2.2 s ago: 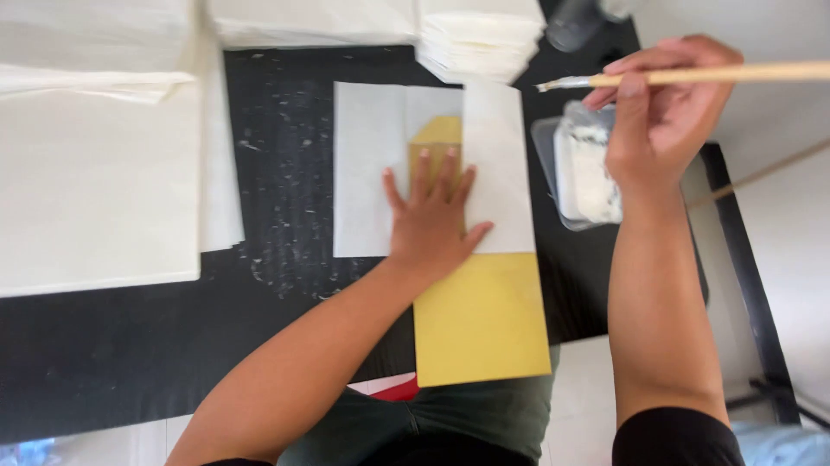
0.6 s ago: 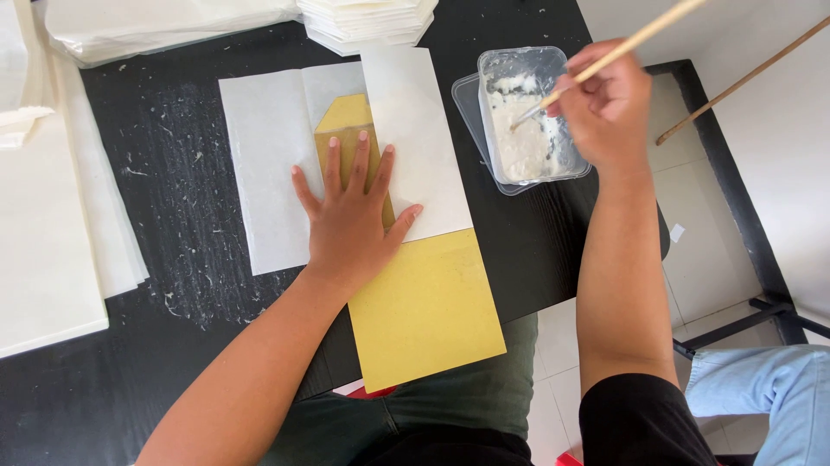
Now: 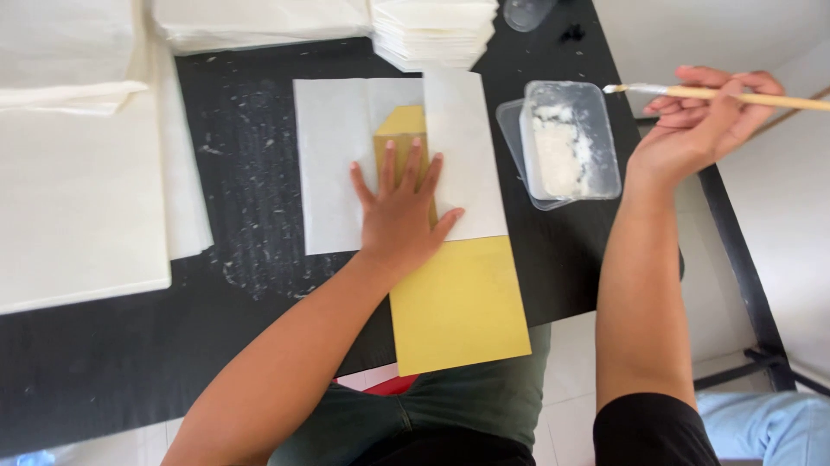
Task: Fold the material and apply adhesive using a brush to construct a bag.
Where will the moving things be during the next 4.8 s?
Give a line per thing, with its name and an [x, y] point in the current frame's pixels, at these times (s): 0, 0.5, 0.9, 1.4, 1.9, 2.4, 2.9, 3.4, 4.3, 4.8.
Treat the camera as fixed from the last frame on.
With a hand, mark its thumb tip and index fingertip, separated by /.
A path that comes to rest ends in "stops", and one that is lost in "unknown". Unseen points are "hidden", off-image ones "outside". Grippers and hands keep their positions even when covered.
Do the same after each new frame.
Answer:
wooden glue brush: [720, 95] [341, 1] outside [341, 10] [352, 4] [347, 9] outside outside outside outside
left hand: [460, 208]/[438, 154] [452, 202]/[429, 148] stops
right hand: [740, 86]/[732, 79] outside [323, 10]/[312, 34] [315, 20]/[323, 25] [329, 8]/[335, 14] [323, 20]/[327, 19] [330, 6]/[333, 10] [345, 13]/[347, 11] [332, 6]/[340, 15] [338, 20]/[337, 19]

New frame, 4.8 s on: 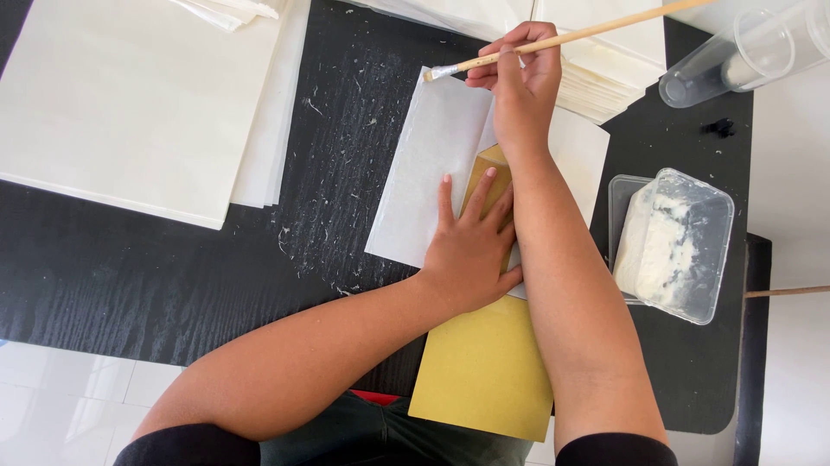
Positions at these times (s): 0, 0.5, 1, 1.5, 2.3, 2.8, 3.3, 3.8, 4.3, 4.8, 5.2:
wooden glue brush: [565, 38] [576, 46] [574, 60] [583, 48] [552, 37] [582, 38] [597, 43] [600, 62] [732, 243] [695, 237] [708, 247]
left hand: [532, 264]/[528, 201] [533, 264]/[531, 202] [533, 266]/[531, 202] [533, 265]/[529, 202] [534, 264]/[531, 201] [532, 264]/[529, 200] [536, 264]/[534, 199] [541, 267]/[541, 201] [543, 280]/[542, 215] stops
right hand: [506, 45]/[507, 44] [502, 65]/[504, 54] [495, 69]/[489, 64] [498, 65]/[503, 58] [506, 36]/[513, 36] [503, 46]/[512, 35] [529, 28]/[523, 26] [680, 32]/[625, 7] [744, 248]/[757, 201] [688, 247]/[709, 220] [739, 257]/[782, 228]

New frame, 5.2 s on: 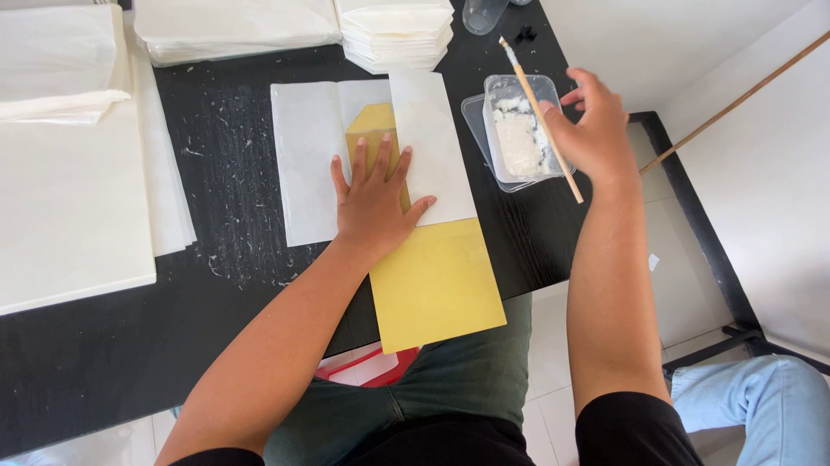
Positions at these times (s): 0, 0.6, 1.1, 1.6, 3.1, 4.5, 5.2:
white paper sheet: [371, 155] [371, 155] [371, 155] [371, 155] [385, 150] [395, 149] [394, 149]
left hand: [431, 196]/[408, 149] [430, 199]/[404, 155] [378, 120]/[362, 112] [338, 82]/[322, 83] [383, 222]/[359, 190] [411, 223]/[411, 184] [441, 271]/[419, 219]
right hand: [546, 105]/[567, 72] [421, 147]/[420, 112] [415, 150]/[420, 112] [420, 151]/[427, 111] [422, 148]/[419, 115] [430, 143]/[415, 113] [429, 146]/[412, 114]

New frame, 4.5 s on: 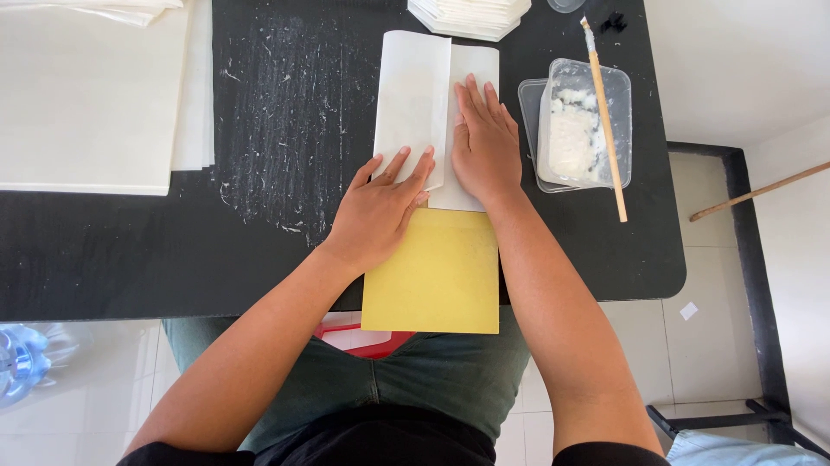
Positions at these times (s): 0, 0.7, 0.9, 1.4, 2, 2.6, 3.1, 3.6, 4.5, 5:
left hand: [423, 196]/[433, 155] [440, 252]/[432, 194] [436, 224]/[439, 179] [428, 191]/[435, 149] [426, 147]/[448, 128] [420, 98]/[444, 73] [436, 80]/[457, 56] [438, 103]/[440, 69] [431, 198]/[445, 155] [438, 136]/[449, 98]
right hand: [465, 119]/[458, 84] [464, 121]/[455, 83] [463, 122]/[455, 85] [468, 123]/[456, 83] [466, 133]/[453, 85] stops

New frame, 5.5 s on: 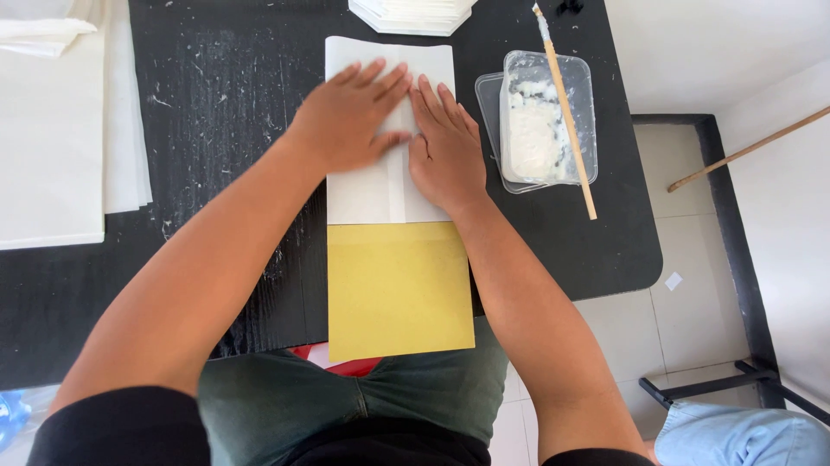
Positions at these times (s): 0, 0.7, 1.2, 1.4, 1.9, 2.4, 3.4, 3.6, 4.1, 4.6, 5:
white paper sheet: [393, 132] [386, 154] [364, 155] [363, 151] [366, 163] [365, 157] [365, 156] [367, 158] [364, 153] [373, 154] [367, 137]
left hand: [411, 134]/[411, 75] [385, 361]/[392, 299] [377, 298]/[372, 246] [389, 230]/[381, 178] [392, 138]/[379, 93] [378, 231]/[384, 182] [381, 227]/[388, 181] [394, 135]/[392, 90] [377, 286]/[394, 240] [336, 135]/[340, 124] [331, 107]/[327, 91]
right hand: [422, 136]/[412, 88] [426, 152]/[430, 109] [403, 238]/[409, 195] [398, 238]/[404, 194] [401, 247]/[407, 203] [407, 238]/[411, 200] [414, 235]/[410, 198] [413, 235]/[409, 199] [413, 233]/[411, 195] [394, 129]/[389, 95] [388, 102]/[382, 82]

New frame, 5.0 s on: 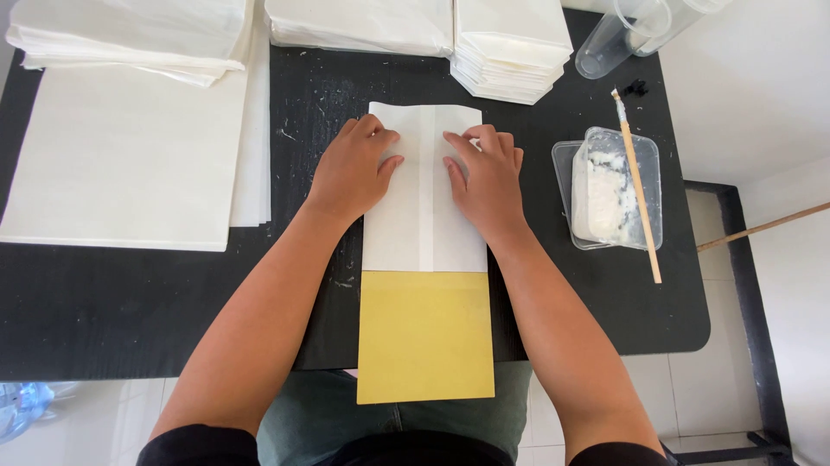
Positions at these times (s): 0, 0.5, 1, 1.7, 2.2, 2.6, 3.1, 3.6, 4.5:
left hand: [397, 158]/[394, 142] [402, 154]/[388, 137] [400, 151]/[387, 133] [401, 152]/[408, 136] [394, 193]/[412, 170] [400, 165]/[411, 167] [415, 168]/[431, 172] [427, 182]/[434, 169] [449, 185]/[421, 183]
right hand: [450, 159]/[446, 140] [447, 155]/[460, 144] [448, 150]/[460, 140] [443, 159]/[448, 139] [446, 192]/[437, 149] [451, 184]/[462, 117] [456, 183]/[463, 118] [458, 176]/[463, 117] [458, 174]/[460, 118]

